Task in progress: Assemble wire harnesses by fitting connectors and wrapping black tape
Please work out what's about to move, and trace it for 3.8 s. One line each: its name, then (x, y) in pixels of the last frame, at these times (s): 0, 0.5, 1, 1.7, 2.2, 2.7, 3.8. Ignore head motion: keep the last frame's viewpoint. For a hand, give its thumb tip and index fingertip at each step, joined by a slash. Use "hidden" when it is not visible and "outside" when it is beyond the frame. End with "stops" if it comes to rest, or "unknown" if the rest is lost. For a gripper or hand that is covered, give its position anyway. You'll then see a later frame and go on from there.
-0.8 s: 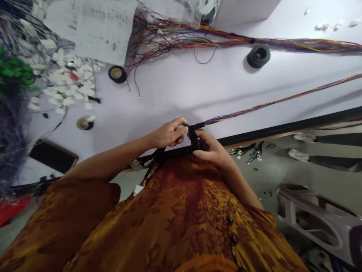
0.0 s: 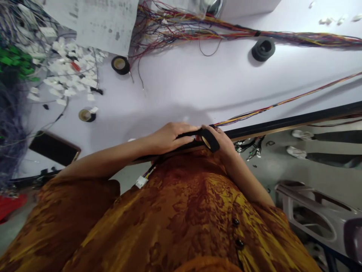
black tape roll: (209, 140) (205, 145) (199, 146) (202, 150) (198, 143) (191, 122) (196, 122)
black-taped wire harness with connectors: (212, 126) (214, 127) (210, 131) (219, 130) (213, 129) (212, 125) (214, 120)
left hand: (191, 138)/(199, 131) (179, 127)/(186, 124) (199, 135)/(198, 137) (200, 138)/(203, 141) (196, 138)/(198, 141) (198, 133)/(192, 140) (200, 126)/(191, 138)
right hand: (202, 123)/(196, 131) (204, 129)/(197, 134) (203, 139)/(199, 136) (225, 131)/(221, 132) (196, 156)/(196, 141) (205, 131)/(198, 120) (195, 138)/(190, 117)

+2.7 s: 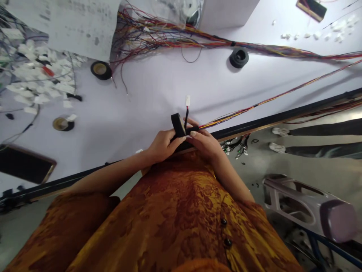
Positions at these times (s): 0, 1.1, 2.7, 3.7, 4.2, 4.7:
black tape roll: (178, 125) (182, 125) (199, 102) (207, 96) stops
black-taped wire harness with connectors: (198, 128) (199, 122) (188, 118) (193, 125) (288, 177) (260, 147)
left hand: (184, 136)/(179, 144) (185, 129)/(178, 141) (180, 123)/(180, 130) (185, 131)/(182, 142) (165, 112)/(169, 107) (167, 117)/(168, 119)
right hand: (190, 134)/(184, 124) (182, 141)/(176, 121) (187, 104)/(185, 104) (182, 132)/(184, 127) (301, 169)/(288, 180) (268, 163)/(262, 168)

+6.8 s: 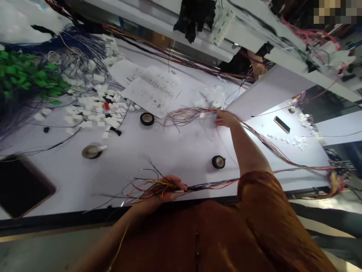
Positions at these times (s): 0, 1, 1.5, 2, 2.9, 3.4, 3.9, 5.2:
black tape roll: (218, 162) (218, 162) (218, 162) (218, 162) (215, 153) (211, 139) stops
thin multicolored wire bundle: (189, 188) (192, 175) (196, 184) (192, 178) (191, 172) (192, 168) (194, 165) (201, 172)
thick multicolored wire bundle: (212, 111) (221, 136) (204, 117) (195, 117) (197, 101) stops
left hand: (175, 193)/(178, 178) (176, 176)/(174, 169) (179, 189)/(176, 182) (173, 178)/(172, 176) (151, 173)/(158, 167) unknown
right hand: (219, 109)/(220, 111) (181, 174)/(182, 177) (180, 102)/(183, 108) (195, 105)/(192, 109) (221, 160)/(220, 150) (225, 171)/(222, 168) (217, 164)/(215, 164) (227, 173)/(225, 172)

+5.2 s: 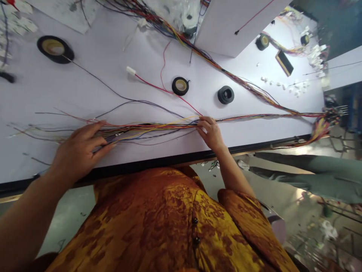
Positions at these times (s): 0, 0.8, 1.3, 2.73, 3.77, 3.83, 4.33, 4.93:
thin multicolored wire bundle: (161, 128) (157, 129) (151, 129) (135, 116) (149, 131) (150, 132) (145, 141) (152, 138)
left hand: (112, 144)/(106, 147) (110, 142)/(103, 147) (107, 141)/(102, 144) (83, 145)/(79, 140) (139, 143)/(139, 136) (140, 144)/(140, 138) (91, 146)/(73, 132) (128, 117)/(135, 117)
right hand: (198, 127)/(195, 126) (188, 124)/(187, 126) (184, 124)/(185, 127) (157, 86)/(153, 88) (173, 36)/(160, 55) (157, 51)/(152, 66) (253, 40)/(239, 52) (134, 90)/(138, 102)

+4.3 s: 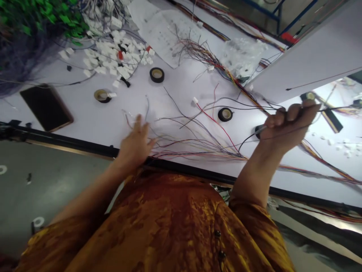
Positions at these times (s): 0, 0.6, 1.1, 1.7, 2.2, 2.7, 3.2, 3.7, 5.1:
thin multicolored wire bundle: (195, 148) (199, 147) (195, 144) (188, 144) (177, 137) (186, 142) (187, 145) (189, 146) (186, 146)
left hand: (153, 138)/(146, 125) (186, 126)/(188, 128) (178, 127)/(174, 108) (156, 115)/(155, 108) (196, 105)/(193, 104) (185, 102)/(184, 110) (185, 105)/(184, 111) (186, 107)/(184, 113) (188, 114)/(186, 117)
right hand: (310, 102)/(296, 107) (208, 112)/(203, 120) (205, 107)/(202, 114) (197, 110)/(192, 112) (197, 115)/(195, 115) (191, 117)/(189, 121) (190, 119)/(188, 122) (188, 119)/(187, 122) (188, 121)/(187, 126)

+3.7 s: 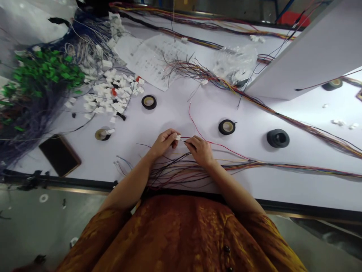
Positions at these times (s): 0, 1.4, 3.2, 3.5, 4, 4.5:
black tape roll: (227, 127) (227, 127) (215, 136) (204, 134) (195, 150) (192, 140)
thin multicolored wire bundle: (189, 172) (187, 171) (216, 174) (204, 172) (196, 177) (203, 179)
left hand: (179, 133)/(180, 136) (183, 138)/(183, 140) (193, 145)/(191, 142) (190, 139)/(186, 134) (189, 134)/(187, 135) (195, 155)/(194, 151)
right hand: (185, 143)/(184, 145) (185, 144)/(186, 147) (217, 136)/(220, 131) (206, 136)/(204, 126) (197, 148)/(189, 143) (198, 134)/(197, 131)

